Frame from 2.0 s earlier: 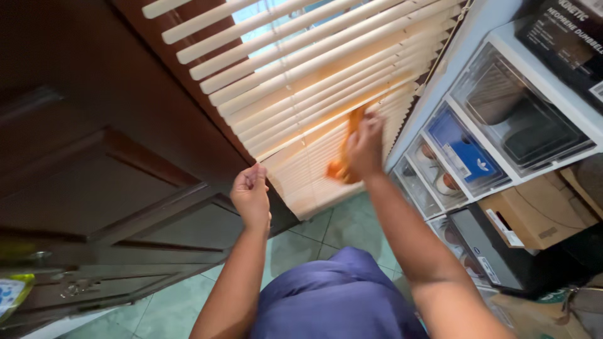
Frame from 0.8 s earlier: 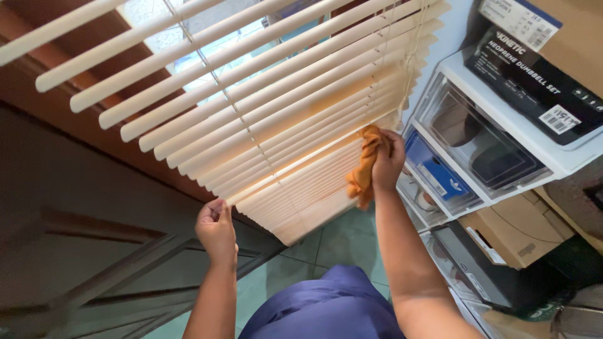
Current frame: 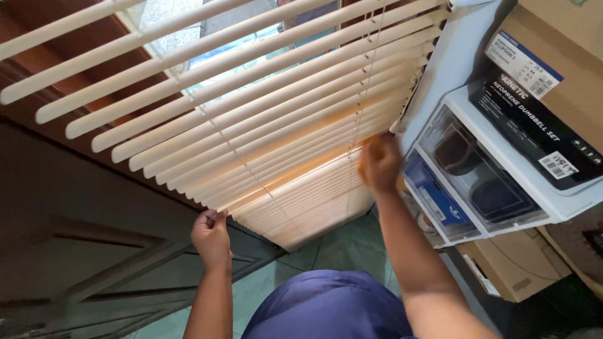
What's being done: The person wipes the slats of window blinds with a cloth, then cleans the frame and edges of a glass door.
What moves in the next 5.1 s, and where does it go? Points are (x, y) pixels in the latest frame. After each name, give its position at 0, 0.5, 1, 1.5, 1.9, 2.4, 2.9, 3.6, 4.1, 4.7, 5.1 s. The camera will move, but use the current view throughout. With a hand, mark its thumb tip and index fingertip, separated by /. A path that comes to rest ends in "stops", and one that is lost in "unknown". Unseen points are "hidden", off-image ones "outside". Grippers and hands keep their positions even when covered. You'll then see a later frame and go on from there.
orange cloth: (369, 158) (371, 160) (376, 161) (363, 161) (351, 175) (300, 176) (295, 211) (256, 231) (223, 261) (223, 257) (248, 253)
cream slatted window blinds: (264, 113) (263, 118) (272, 136) (279, 129) (277, 126) (273, 128) (282, 126) (265, 142) (249, 154) (253, 156) (263, 154)
left hand: (221, 209)/(220, 210) (222, 210)/(219, 210) (231, 213)/(224, 209) (232, 215)/(225, 212) (231, 215)/(224, 213) (231, 218)/(224, 217) (231, 223)/(225, 221) (222, 232)/(220, 224) (222, 237)/(220, 230) (220, 238)/(220, 230) (214, 236)/(211, 225)
right hand: (372, 142)/(380, 137) (374, 135)/(380, 133) (381, 133)/(389, 127) (363, 145)/(369, 142) (351, 160)/(357, 156) (300, 180)/(307, 177) (287, 187)/(294, 184) (252, 213)/(258, 203) (222, 242)/(218, 234) (226, 241)/(222, 231) (245, 231)/(245, 222)

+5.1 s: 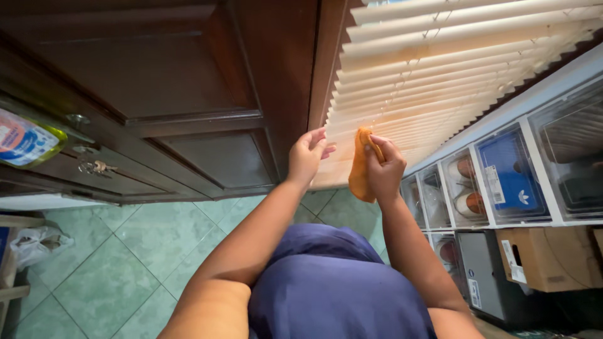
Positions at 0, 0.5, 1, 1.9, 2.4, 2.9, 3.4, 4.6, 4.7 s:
orange cloth: (361, 167) (352, 165) (341, 153) (381, 158) (376, 160) (418, 157) (468, 151) (496, 173) (469, 180)
cream slatted window blinds: (429, 75) (432, 71) (418, 71) (441, 78) (423, 71) (422, 65) (424, 68) (430, 98) (438, 100)
left hand: (324, 138)/(321, 127) (331, 144)/(328, 136) (329, 143)/(327, 136) (322, 143)/(319, 138) (319, 140)/(316, 135) (319, 134)/(316, 127) (317, 132)/(314, 128) (330, 148)/(326, 142) (334, 147)/(332, 144)
right hand: (369, 145)/(372, 137) (361, 142)/(362, 134) (350, 143)/(351, 133) (389, 146)/(395, 137) (394, 135)/(395, 132) (437, 139)/(438, 129) (494, 128)/(499, 126) (528, 172)/(544, 163) (491, 175)/(500, 168)

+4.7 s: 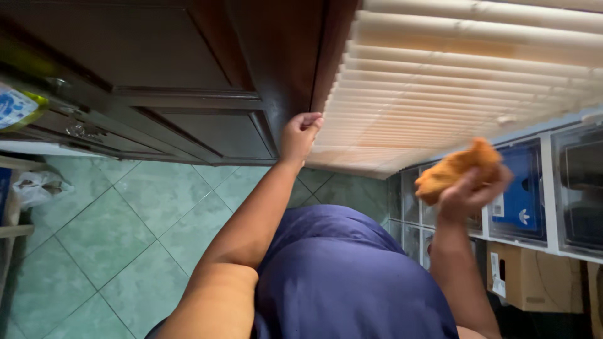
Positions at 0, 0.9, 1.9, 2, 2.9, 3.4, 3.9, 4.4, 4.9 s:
orange cloth: (455, 170) (342, 158) (333, 140) (320, 142) (395, 128) (389, 157) (359, 140) (420, 172) (429, 150)
cream slatted window blinds: (438, 80) (431, 88) (407, 75) (409, 75) (409, 62) (404, 55) (403, 57) (405, 61) (411, 60)
left hand: (321, 119)/(321, 116) (321, 134)/(321, 134) (306, 133)/(308, 131) (306, 128)/(307, 129) (310, 114)/(304, 111) (305, 113)/(299, 110) (303, 109)/(296, 105) (295, 108)/(293, 100) (300, 108)/(298, 101)
right hand: (478, 168)/(491, 161) (352, 147)/(361, 137) (339, 136)/(345, 127) (330, 149)/(332, 140) (399, 124)/(407, 121) (364, 129)/(366, 128) (377, 127)/(378, 127) (450, 160)/(458, 154) (457, 138)/(468, 134)

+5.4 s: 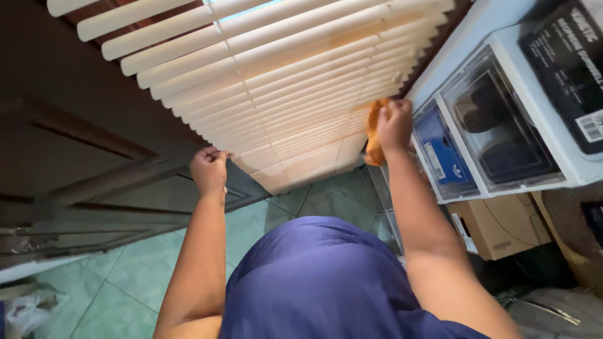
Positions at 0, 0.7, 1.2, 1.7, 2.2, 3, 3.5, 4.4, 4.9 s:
orange cloth: (375, 132) (330, 176) (291, 191) (264, 185) (268, 186) (257, 167) (286, 181) (312, 154) (295, 157)
cream slatted window blinds: (287, 80) (328, 97) (325, 96) (325, 101) (304, 101) (300, 101) (300, 108) (284, 97) (289, 92)
left hand: (223, 150)/(218, 147) (245, 151)/(242, 143) (257, 151)/(251, 149) (260, 166)/(261, 169) (242, 173)/(241, 173) (235, 171)/(234, 171) (229, 164)/(228, 167) (231, 164)/(222, 165) (229, 163)/(223, 156)
right hand: (382, 111)/(385, 106) (339, 168)/(340, 156) (296, 180)/(296, 166) (269, 183)/(273, 165) (267, 175)/(264, 159) (263, 172)/(261, 160) (295, 170)/(296, 157) (302, 143)/(302, 136) (309, 154)/(305, 149)

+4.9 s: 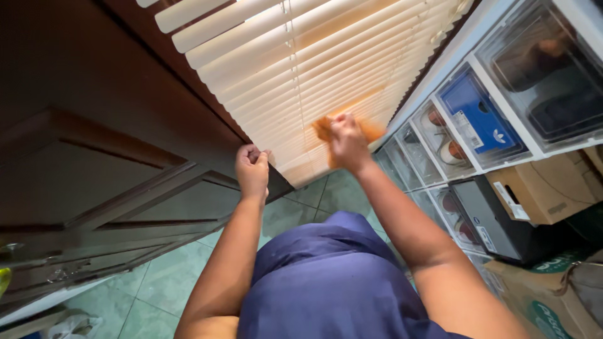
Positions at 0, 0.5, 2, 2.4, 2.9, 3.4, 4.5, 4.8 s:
orange cloth: (330, 135) (406, 122) (419, 111) (374, 154) (313, 164) (297, 174) (331, 160) (317, 149)
cream slatted window blinds: (316, 71) (330, 57) (318, 57) (345, 77) (340, 86) (331, 87) (317, 85) (309, 79)
left hand: (264, 152)/(258, 146) (268, 140)/(262, 138) (267, 145)/(259, 143) (274, 150)/(268, 144) (282, 153)/(277, 148) (280, 159)/(277, 154) (271, 157)/(266, 150) (271, 150)/(266, 150)
right hand: (343, 129)/(338, 125) (418, 103)/(421, 90) (430, 97)/(434, 82) (385, 145)/(381, 132) (314, 155)/(312, 140) (297, 161)/(297, 154) (333, 141)/(335, 134) (316, 133)/(325, 120)

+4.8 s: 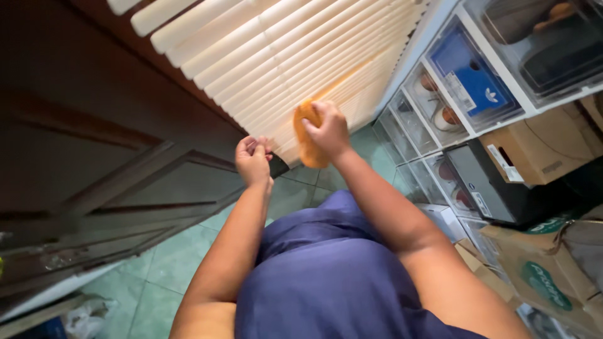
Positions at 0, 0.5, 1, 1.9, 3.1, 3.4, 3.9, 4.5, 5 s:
orange cloth: (308, 135) (318, 121) (351, 91) (399, 87) (389, 128) (316, 165) (285, 159) (275, 173) (269, 152)
cream slatted window blinds: (297, 61) (285, 48) (278, 39) (309, 58) (326, 64) (319, 72) (308, 75) (301, 82) (297, 83)
left hand: (262, 138)/(256, 137) (256, 136)/(251, 136) (254, 135)/(250, 134) (261, 131)/(253, 130) (262, 140)/(252, 135) (264, 148)/(254, 142) (264, 161)/(261, 157) (262, 162)/(259, 160) (259, 158)/(256, 156)
right hand: (306, 118)/(315, 104) (330, 109)/(325, 104) (357, 83)/(355, 69) (406, 68)/(408, 52) (402, 123)/(413, 105) (321, 158)/(318, 143) (286, 149)/(284, 139) (275, 158)/(274, 149) (274, 155)/(271, 149)

